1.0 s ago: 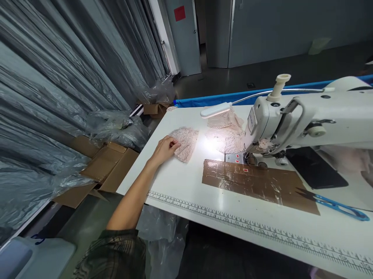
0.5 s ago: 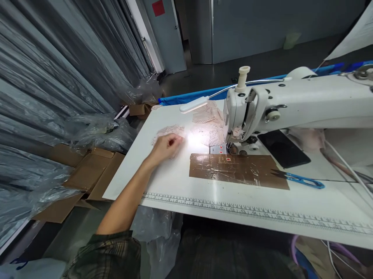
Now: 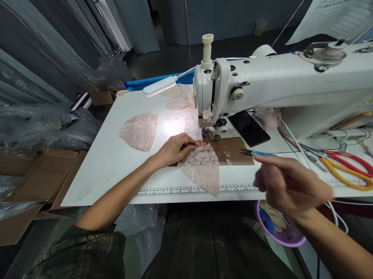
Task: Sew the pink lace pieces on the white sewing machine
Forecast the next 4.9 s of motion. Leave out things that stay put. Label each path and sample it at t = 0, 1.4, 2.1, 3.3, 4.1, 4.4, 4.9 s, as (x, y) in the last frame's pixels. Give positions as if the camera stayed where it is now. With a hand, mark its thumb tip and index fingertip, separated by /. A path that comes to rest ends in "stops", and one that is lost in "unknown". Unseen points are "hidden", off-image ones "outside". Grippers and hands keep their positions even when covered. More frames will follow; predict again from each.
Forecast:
pink lace piece: (202, 167) (190, 156) (191, 151) (186, 153) stops
left hand: (195, 148)/(196, 146) (177, 133)/(181, 128) (203, 175)/(205, 143) (196, 153)/(198, 155) (196, 153)/(200, 152) (199, 153)/(201, 145) (197, 152)/(200, 143)
right hand: (269, 171)/(256, 164) (209, 148)/(207, 147) (209, 147)/(213, 143) (208, 150)/(200, 143) (211, 153)/(201, 151) stops

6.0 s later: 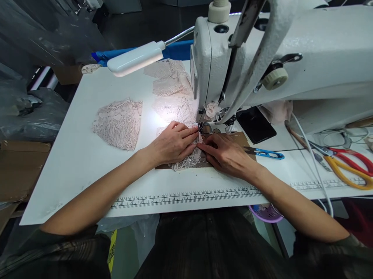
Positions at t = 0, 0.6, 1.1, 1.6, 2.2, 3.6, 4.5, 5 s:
pink lace piece: (182, 150) (182, 148) (181, 146) (179, 146) (180, 140) (177, 138) stops
left hand: (195, 147)/(199, 138) (194, 148)/(201, 139) (195, 147)/(201, 138) (195, 147)/(201, 139) (195, 141)/(199, 134) (198, 144)/(199, 146) (199, 150)/(201, 150) (196, 153)/(201, 152)
right hand: (209, 154)/(199, 149) (207, 153)/(199, 149) (207, 152)/(198, 148) (207, 152)/(198, 147) (207, 147)/(198, 140) (218, 138)/(209, 134) (209, 145)/(200, 138) (212, 145)/(199, 141)

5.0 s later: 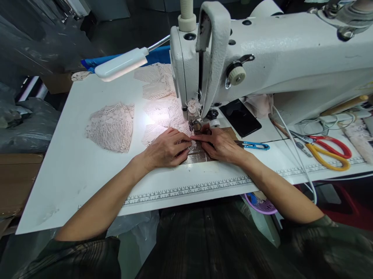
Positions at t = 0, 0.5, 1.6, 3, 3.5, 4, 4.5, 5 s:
pink lace piece: (169, 136) (167, 136) (168, 131) (164, 124) (167, 141) (168, 145) stops
pink lace piece: (164, 112) (164, 112) (164, 112) (164, 112) (164, 112) (153, 112) (150, 111) (149, 109)
blue thread snips: (252, 145) (252, 145) (252, 145) (252, 145) (252, 145) (249, 147) (238, 149) (212, 141)
left hand: (187, 150)/(193, 149) (189, 152)/(192, 150) (188, 148)/(189, 141) (188, 143)/(188, 126) (173, 129)/(185, 129) (169, 130)/(173, 118) (166, 131)/(167, 115) (162, 128)/(162, 132)
right hand: (203, 142)/(191, 138) (202, 144)/(191, 140) (201, 143)/(191, 136) (209, 128)/(209, 127) (236, 150)/(224, 146) (251, 156)/(246, 145) (236, 150)/(234, 151) (212, 143)/(212, 138)

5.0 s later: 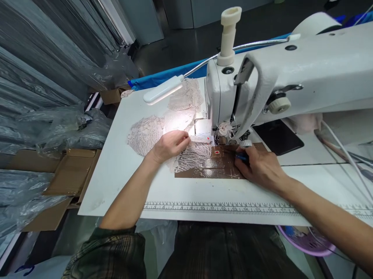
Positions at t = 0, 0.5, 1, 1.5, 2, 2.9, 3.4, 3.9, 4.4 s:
pink lace piece: (193, 156) (193, 156) (193, 156) (193, 156) (185, 131) (188, 129) stops
pink lace piece: (145, 135) (145, 135) (145, 135) (145, 135) (145, 135) (151, 137) (194, 164) (192, 164) (211, 198)
pink lace piece: (180, 122) (180, 120) (184, 121) (189, 102) (185, 99) stops
blue thread snips: (240, 157) (241, 155) (241, 157) (242, 157) (259, 154) (293, 163) stops
left hand: (189, 140)/(188, 143) (189, 140)/(190, 139) (184, 130)/(184, 124) (200, 98)/(196, 102) (201, 139)/(201, 133) (149, 146)/(151, 149) (183, 155)/(182, 150) (184, 154)/(183, 156) (207, 195)/(206, 177)
right hand: (239, 159)/(239, 152) (240, 158)/(237, 153) (238, 159)/(233, 152) (239, 160)/(232, 153) (253, 158)/(251, 148) unknown

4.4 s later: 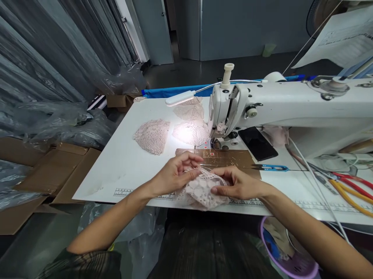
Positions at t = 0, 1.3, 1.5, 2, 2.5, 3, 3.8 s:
pink lace piece: (204, 189) (192, 173) (194, 173) (192, 167) (194, 159) (189, 156) (190, 159)
left hand: (204, 174)/(203, 164) (208, 157)/(207, 153) (206, 153)/(203, 153) (206, 141)/(206, 140) (202, 158)/(201, 155) (205, 166)/(207, 166) (209, 172)/(212, 169)
right hand: (212, 191)/(201, 185) (208, 160)/(207, 163) (209, 160)/(209, 166) (209, 164)/(206, 160) (221, 154)/(212, 152) (217, 157)/(209, 150) (219, 160)/(209, 153)

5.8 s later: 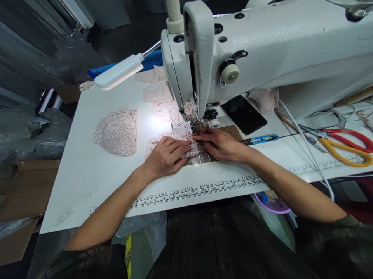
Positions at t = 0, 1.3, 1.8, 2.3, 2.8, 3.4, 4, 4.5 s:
left hand: (186, 156)/(192, 152) (193, 159)/(192, 142) (193, 159)/(191, 142) (196, 155)/(192, 140) (192, 148)/(194, 137) (191, 148)/(194, 137) (191, 147)/(194, 139) (191, 140)/(193, 132)
right hand: (205, 144)/(191, 141) (206, 150)/(193, 149) (205, 151)/(192, 150) (203, 151)/(193, 149) (204, 149)/(194, 146) (204, 150)/(193, 146) (204, 150)/(193, 145) (202, 143)/(193, 138)

